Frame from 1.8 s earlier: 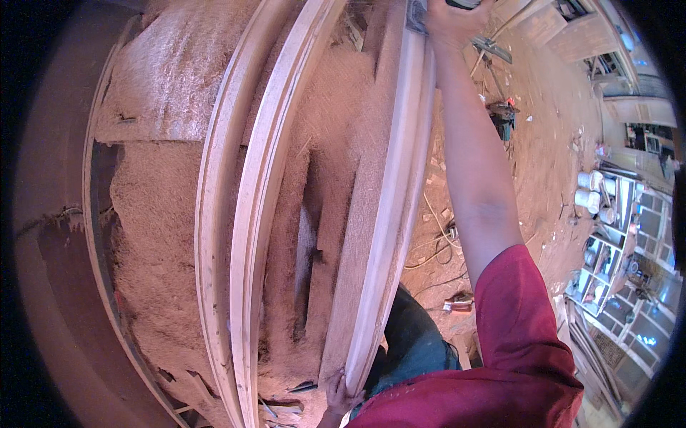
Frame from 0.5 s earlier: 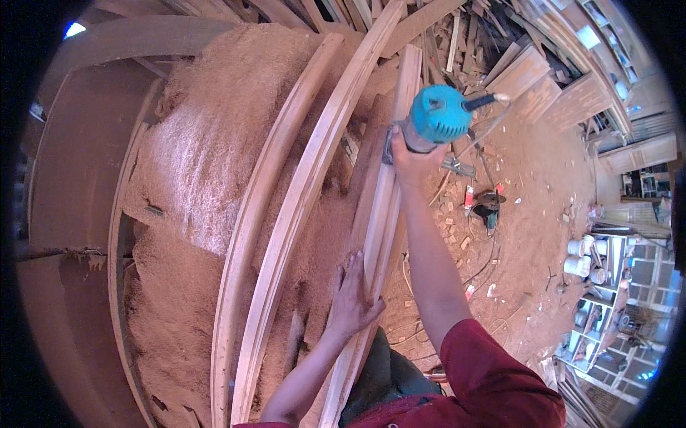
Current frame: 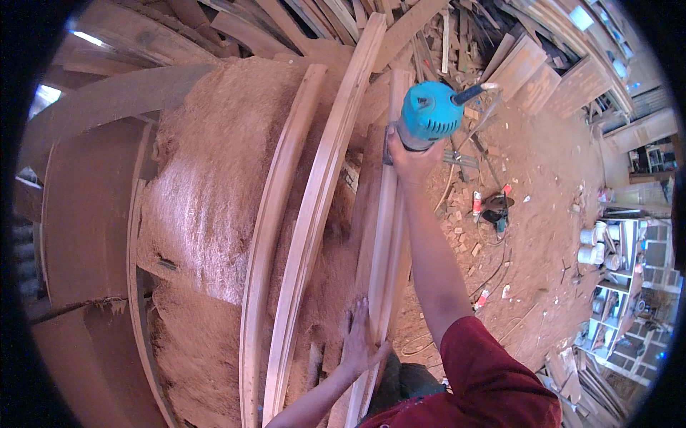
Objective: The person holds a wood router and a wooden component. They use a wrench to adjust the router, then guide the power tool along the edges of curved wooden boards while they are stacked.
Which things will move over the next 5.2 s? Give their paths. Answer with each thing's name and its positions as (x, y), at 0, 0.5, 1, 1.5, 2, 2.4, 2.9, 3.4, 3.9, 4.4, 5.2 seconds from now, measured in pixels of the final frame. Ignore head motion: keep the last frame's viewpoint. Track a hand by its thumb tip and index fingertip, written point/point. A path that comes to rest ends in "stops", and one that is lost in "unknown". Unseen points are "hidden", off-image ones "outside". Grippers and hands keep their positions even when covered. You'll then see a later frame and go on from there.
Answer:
teal and silver wood router: (424, 122) (424, 71) (414, 59) (401, 57) (525, 196) (534, 329) (479, 422) outside outside outside outside
long profiled wooden board: (386, 235) (388, 222) (387, 212) (382, 206) (397, 218) (378, 316) (356, 374) (357, 422) stops
left hand: (389, 340)/(363, 304) (389, 344)/(361, 309) (387, 348)/(359, 312) (386, 347)/(356, 313) (402, 300)/(374, 259) (371, 343)/(345, 320) outside outside/(343, 421) outside/(348, 417) stops
right hand: (389, 129)/(428, 118) (389, 80)/(431, 70) (393, 51)/(426, 45) (402, 29)/(436, 24) (508, 190)/(525, 187) (519, 329)/(533, 316) (459, 427)/(482, 411) outside outside outside outside

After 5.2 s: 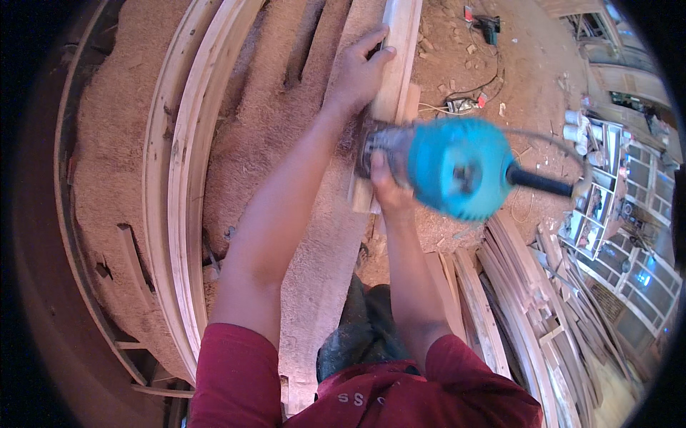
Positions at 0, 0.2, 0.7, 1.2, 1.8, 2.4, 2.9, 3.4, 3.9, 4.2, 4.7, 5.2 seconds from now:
teal and silver wood router: (439, 164) (445, 128) (421, 223) (456, 69) outside outside outside outside (448, 65) (398, 265) (408, 243) (445, 95)
long profiled wooden board: (399, 48) (400, 48) (397, 46) (402, 25) outside outside outside outside (397, 20) (394, 54) (392, 66) (394, 49)
left hand: (394, 49)/(388, 28) (393, 49)/(388, 28) (379, 39)/(384, 28) (344, 28)/(384, 35) (355, 38)/(377, 40) (385, 52)/(381, 44) (384, 64)/(377, 55) (383, 68)/(376, 57) (346, 49)/(367, 53) (380, 66)/(374, 51) (383, 66)/(377, 53) (370, 59)/(377, 54)
right hand: (375, 153)/(419, 123) (372, 142)/(409, 105) (357, 215)/(425, 175) (387, 71)/(442, 55) outside outside outside unknown

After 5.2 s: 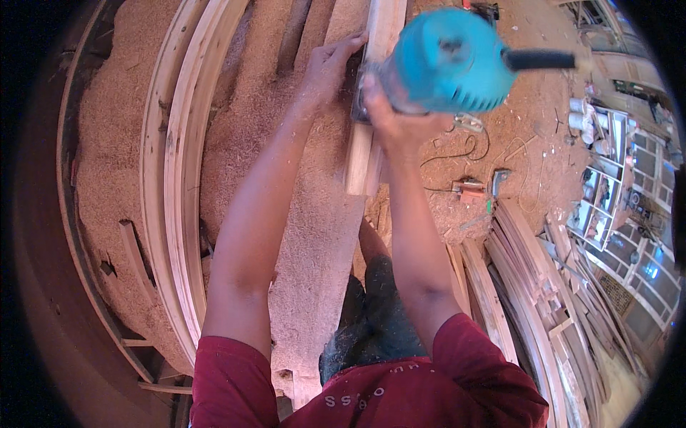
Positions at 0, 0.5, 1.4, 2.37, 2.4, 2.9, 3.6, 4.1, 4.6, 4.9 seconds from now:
teal and silver wood router: (434, 71) (392, 254) (431, 128) (417, 212) (421, 194) (439, 105) outside (441, 39) (414, 174) (437, 33)
long profiled wooden board: (384, 32) (382, 43) (390, 46) (383, 50) (384, 49) (386, 32) outside (387, 6) (384, 5) (387, 0)
left hand: (359, 43)/(367, 39) (370, 54)/(366, 39) (373, 54)/(370, 40) (373, 54)/(366, 39) (374, 54)/(366, 39) (335, 35)/(366, 46) (327, 41)/(366, 51) (318, 32)/(366, 49) (316, 35)/(365, 49) (316, 44)/(361, 52)
right hand: (357, 95)/(411, 65) (386, 229)/(401, 204) (357, 125)/(397, 98) (408, 179)/(402, 145) (402, 167)/(401, 135) (365, 102)/(396, 75) (380, 3)/outside (372, 42)/(421, 23) (361, 152)/(400, 108) (374, 43)/(409, 32)

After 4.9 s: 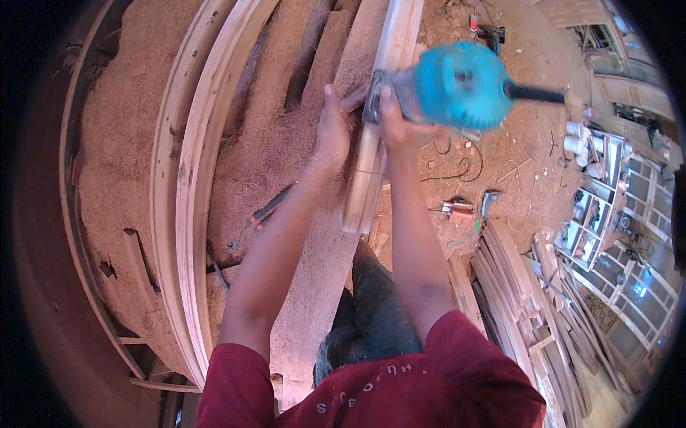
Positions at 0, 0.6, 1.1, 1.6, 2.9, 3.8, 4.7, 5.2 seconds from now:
teal and silver wood router: (442, 91) (444, 46) (444, 10) outside outside outside outside outside
long profiled wooden board: (399, 45) (402, 19) (386, 59) (391, 46) (400, 12) (401, 6) stops
left hand: (326, 89)/(367, 94) (376, 115)/(364, 93) (383, 122)/(362, 93) (384, 126)/(363, 94) (381, 138)/(362, 101) (381, 141)/(359, 103) (381, 148)/(360, 112) (382, 154)/(360, 120)
right hand: (382, 98)/(416, 85) (389, 42)/(440, 37) (391, 11)/(447, 6) outside outside outside unknown

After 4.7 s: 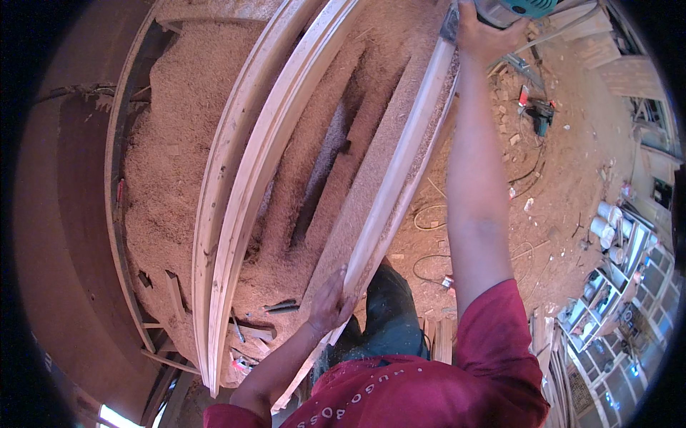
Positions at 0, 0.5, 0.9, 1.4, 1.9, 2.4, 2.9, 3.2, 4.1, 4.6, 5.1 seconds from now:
teal and silver wood router: (502, 9) outside outside outside (502, 22) (475, 95) (430, 200) (404, 242) (339, 337) (347, 393) (468, 352)
long profiled wooden board: (414, 144) (419, 139) (425, 133) (425, 128) (416, 138) (402, 163) (410, 151) (401, 185) (378, 229) (384, 218) (347, 218)
left hand: (354, 297)/(343, 270) (354, 299)/(343, 273) (354, 302)/(343, 277) (354, 301)/(342, 276) (352, 299)/(342, 272) (351, 296)/(342, 266) (350, 296)/(345, 264) (336, 301)/(338, 265) (319, 263)/(337, 239) (377, 259)/(348, 219) (312, 345)/(291, 327)
right hand: outside outside outside outside (451, 16)/(505, 19) (419, 94)/(482, 87) (379, 197)/(416, 182) (360, 230)/(377, 221) (345, 322)/(351, 306) (339, 381)/(355, 376) (449, 350)/(467, 338)

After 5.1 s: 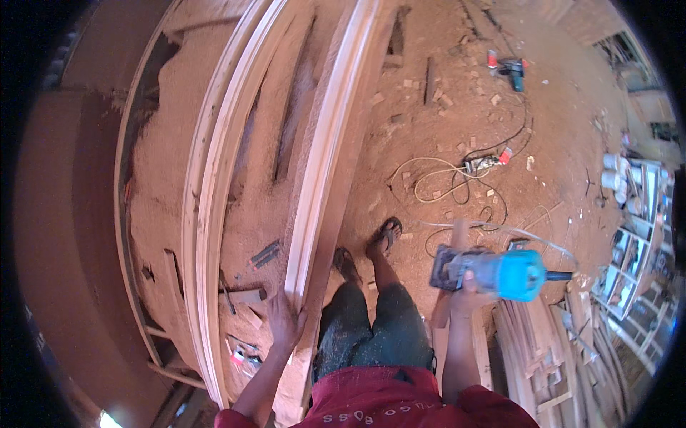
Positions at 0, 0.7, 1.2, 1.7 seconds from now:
teal and silver wood router: (495, 274) (501, 194) (553, 160) (576, 93)
long profiled wooden board: (325, 144) (338, 121) (357, 44) (372, 22)
left hand: (308, 307)/(282, 283) (320, 194)/(308, 185) (373, 53)/(344, 34) (366, 120)/(319, 100)
right hand: (468, 271)/(489, 260) (482, 193)/(497, 186) (536, 153)/(547, 154) (566, 83)/(566, 91)

